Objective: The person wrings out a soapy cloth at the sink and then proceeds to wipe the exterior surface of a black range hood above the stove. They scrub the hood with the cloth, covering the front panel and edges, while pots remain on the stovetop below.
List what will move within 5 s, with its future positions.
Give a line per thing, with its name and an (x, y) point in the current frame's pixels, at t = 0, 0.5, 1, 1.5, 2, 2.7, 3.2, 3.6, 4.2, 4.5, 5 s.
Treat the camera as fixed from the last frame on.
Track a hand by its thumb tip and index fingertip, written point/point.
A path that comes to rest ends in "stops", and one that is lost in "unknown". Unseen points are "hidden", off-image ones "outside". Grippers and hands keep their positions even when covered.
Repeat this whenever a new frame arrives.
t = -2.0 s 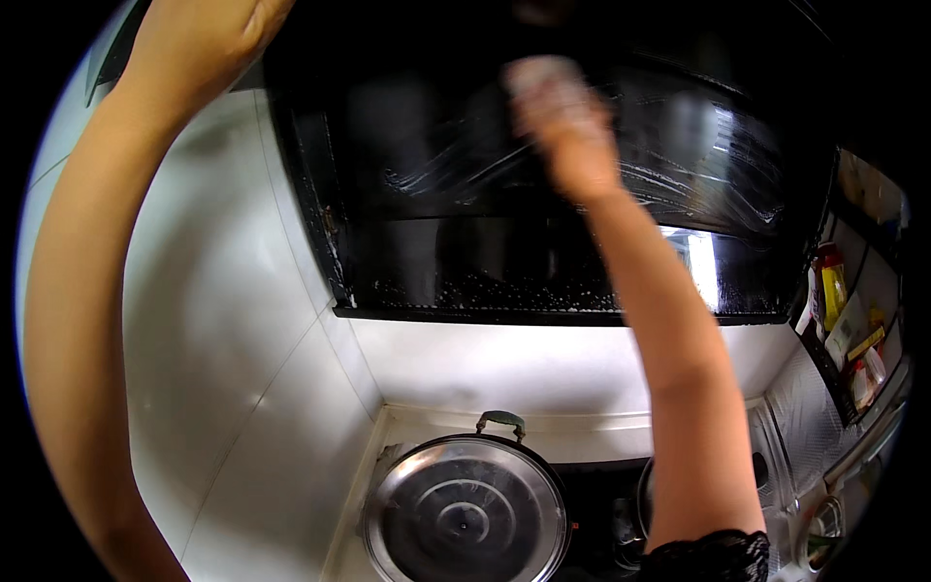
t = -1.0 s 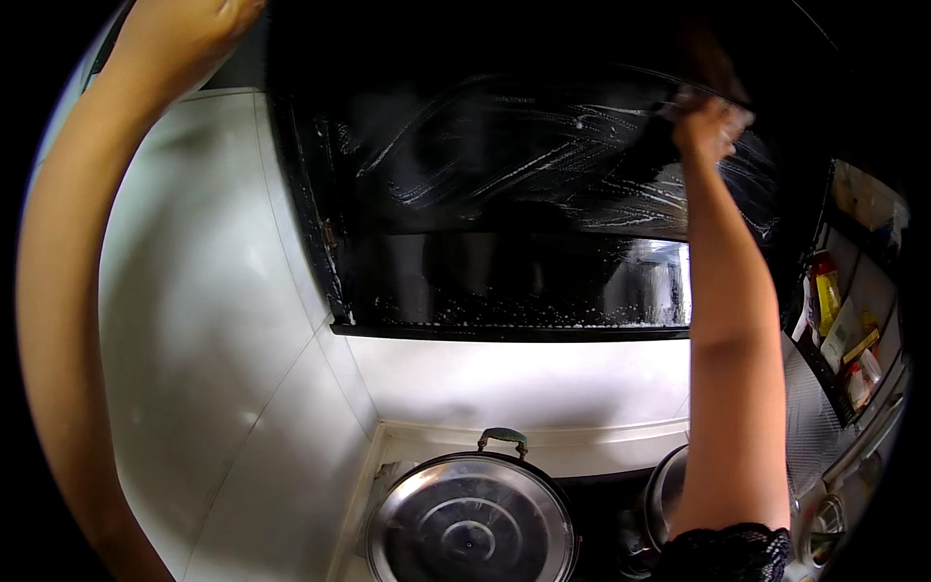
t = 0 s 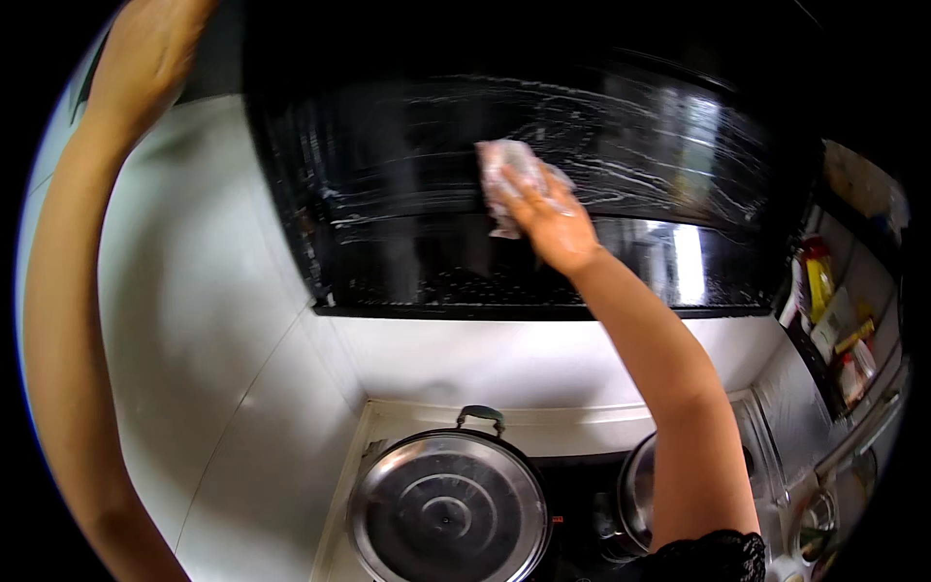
pinkish-white cleaning cloth: (512, 180) (766, 122) (541, 21) (891, 186) (468, 64) (468, 411) (428, 212) hidden hidden hidden hidden
black glass range hood flap: (516, 23) (585, 6) (639, 9) (638, 8) (634, 36) (622, 98) (637, 71) (616, 104) (568, 137) (569, 133) (591, 140)
left hand: (185, 9)/outside (195, 26)/(186, 15) outside/(212, 17) (234, 15)/(222, 15) (223, 69)/(232, 35) (274, 98)/(237, 84) (298, 126)/(244, 115) (322, 192)/(284, 163) (556, 432)/(556, 418) (419, 331)/(431, 296) (399, 288)/(405, 244)
right hand: (528, 212)/(501, 179) (782, 112)/(779, 110) (598, 19)/(572, 5) unknown

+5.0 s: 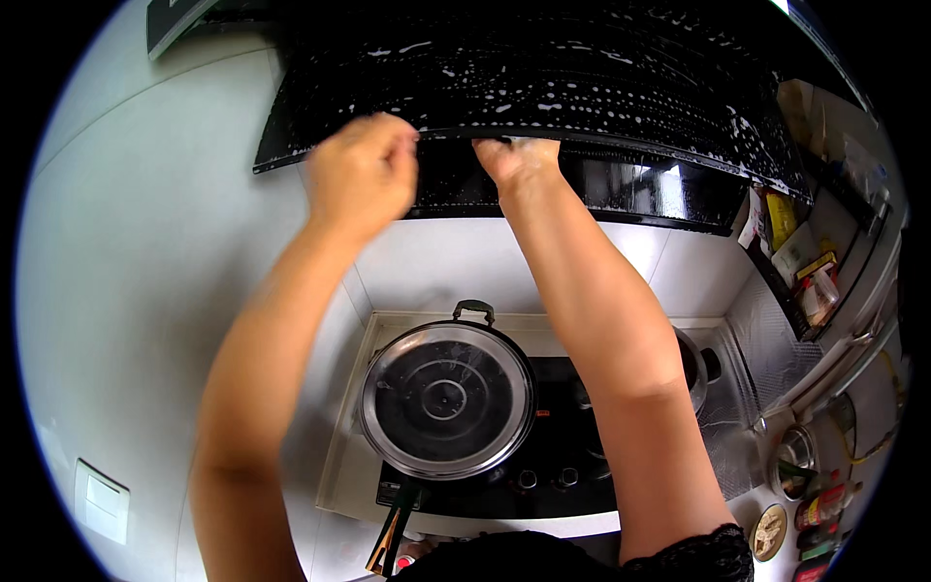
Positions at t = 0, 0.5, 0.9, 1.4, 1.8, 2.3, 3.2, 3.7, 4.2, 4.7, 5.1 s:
pinkish-white cleaning cloth: hidden hidden hidden (561, 1) (787, 76) (816, 91) (585, 8) (301, 29) (309, 24) (329, 17) (304, 10)
black glass range hood flap: (531, 79) (566, 84) (576, 71) outside outside outside outside outside (425, 4) outside outside
left hand: (410, 161)/(414, 136) (336, 162)/(362, 110) (297, 118)/(343, 77) (260, 34)/(268, 19) (261, 29)/(268, 14) (229, 33)/(237, 15) (242, 10)/outside outside (264, 1)/outside (267, 10)/outside (251, 15)/(271, 1)
right hand: (534, 89)/(510, 72) (560, 89)/(527, 81) (755, 147)/(748, 124) outside (771, 42)/(793, 55) (840, 96)/(834, 93) outside (279, 53)/(314, 20) (272, 53)/(296, 17) (327, 27)/(360, 3) (308, 22)/outside

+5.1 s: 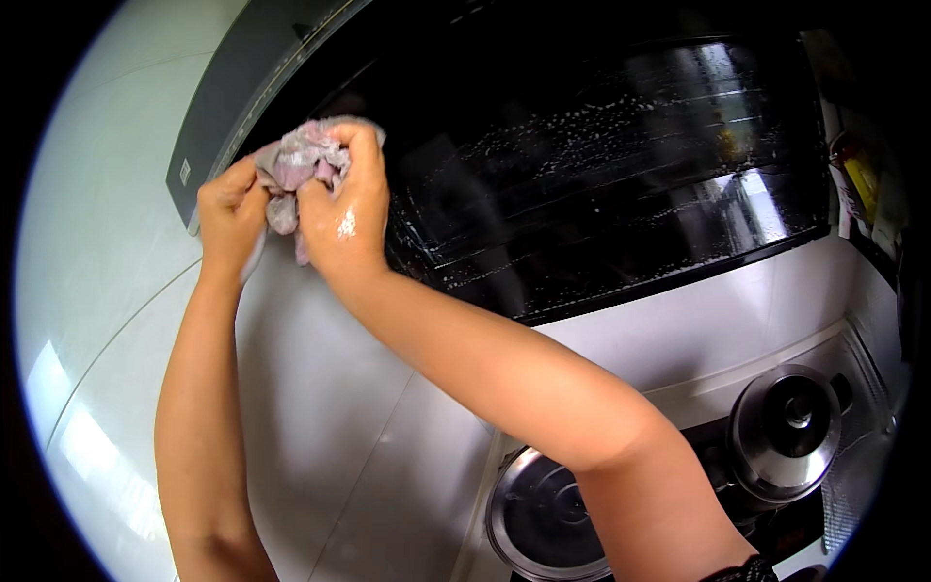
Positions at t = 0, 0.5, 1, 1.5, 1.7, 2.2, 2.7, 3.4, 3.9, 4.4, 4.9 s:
pinkish-white cleaning cloth: (308, 163) (578, 25) hidden (789, 14) (567, 19) (306, 170) (300, 200) (651, 37) (426, 97) (649, 8) (672, 8)
black glass range hood flap: (509, 29) (576, 7) outside (566, 17) (542, 23) (454, 77) (468, 72) (513, 51) (539, 42) (535, 35) (543, 21)
left hand: (265, 175)/(279, 155) (269, 178)/(270, 160) (245, 192)/(244, 180) (253, 181)/(251, 167) (269, 160)/(267, 147) (273, 128)/(293, 125) (284, 141)/(272, 163) (282, 154)/(275, 163) (273, 157)/(264, 159) (267, 159)/(257, 163) (255, 169)/(245, 163)
right hand: (320, 173)/(331, 132) (600, 5)/outside unknown

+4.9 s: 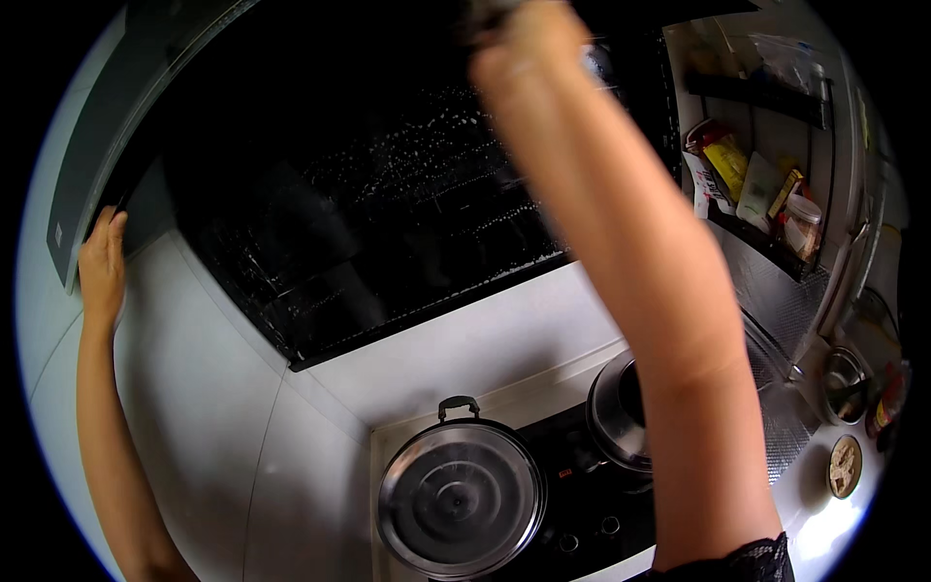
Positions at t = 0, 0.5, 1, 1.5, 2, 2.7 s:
pinkish-white cleaning cloth: (495, 17) (377, 68) (534, 19) (369, 50) (449, 8) (201, 225)
black glass range hood flap: (378, 41) (385, 48) (375, 39) (374, 47) (343, 61) (293, 104)
left hand: (117, 218)/(111, 209) (119, 219)/(112, 209) (123, 212)/(117, 205) (123, 207)/(121, 211) (125, 208)/(127, 215) (128, 193)/(125, 207)
right hand: outside (424, 43)/(407, 36) (540, 13)/(546, 4) (397, 50)/(412, 27) outside (231, 171)/(226, 170)

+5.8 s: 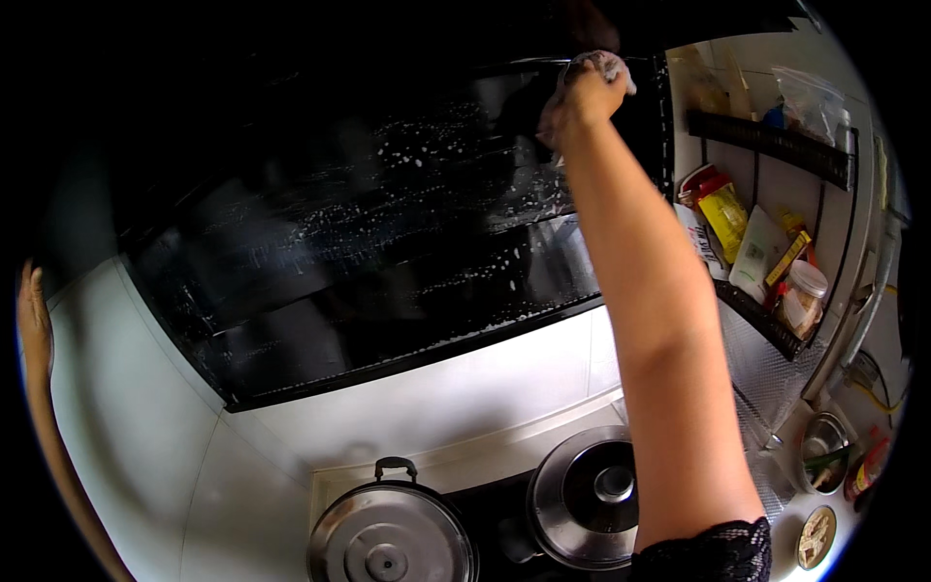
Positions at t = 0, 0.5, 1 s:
pinkish-white cleaning cloth: (585, 87) (303, 186) (531, 122)
right hand: (585, 62)/(608, 63) (311, 207)/(298, 171) (547, 98)/(573, 86)

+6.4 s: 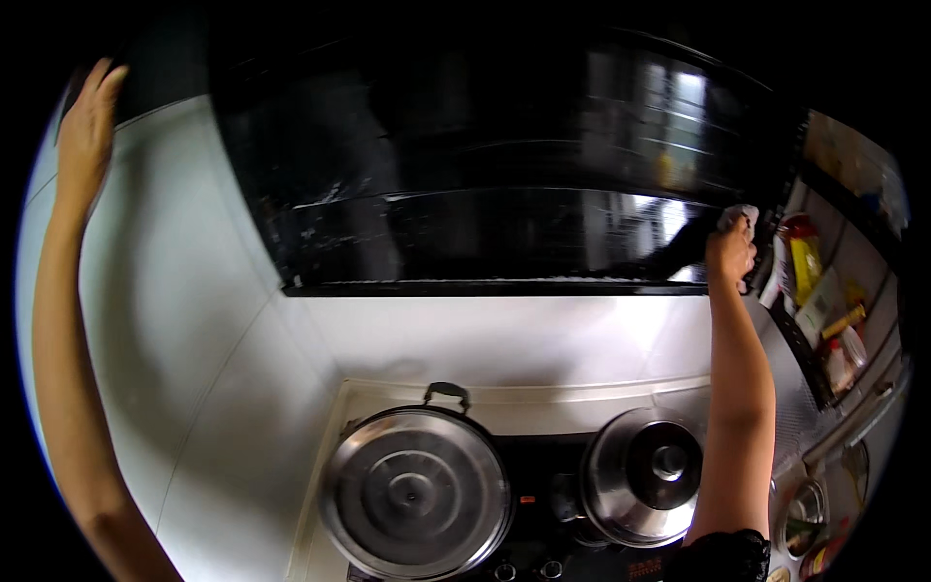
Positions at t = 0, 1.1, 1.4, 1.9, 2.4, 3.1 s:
pinkish-white cleaning cloth: (739, 227) (264, 175) (273, 129) (294, 189) (307, 222) (296, 262)
black glass range hood flap: (465, 15) (298, 30) (295, 17) (301, 36) (278, 48) (341, 25)
left hand: (109, 89)/(115, 64) (140, 20)/(126, 42) (138, 16)/(134, 26) (128, 43)/(118, 51) (131, 63)/(114, 83) (135, 74)/(132, 78)
right hand: (721, 235)/(735, 214) (275, 201)/(263, 161) (261, 105)/(268, 76) (283, 179)/(282, 160) (300, 225)/(303, 197) (292, 263)/(299, 242)

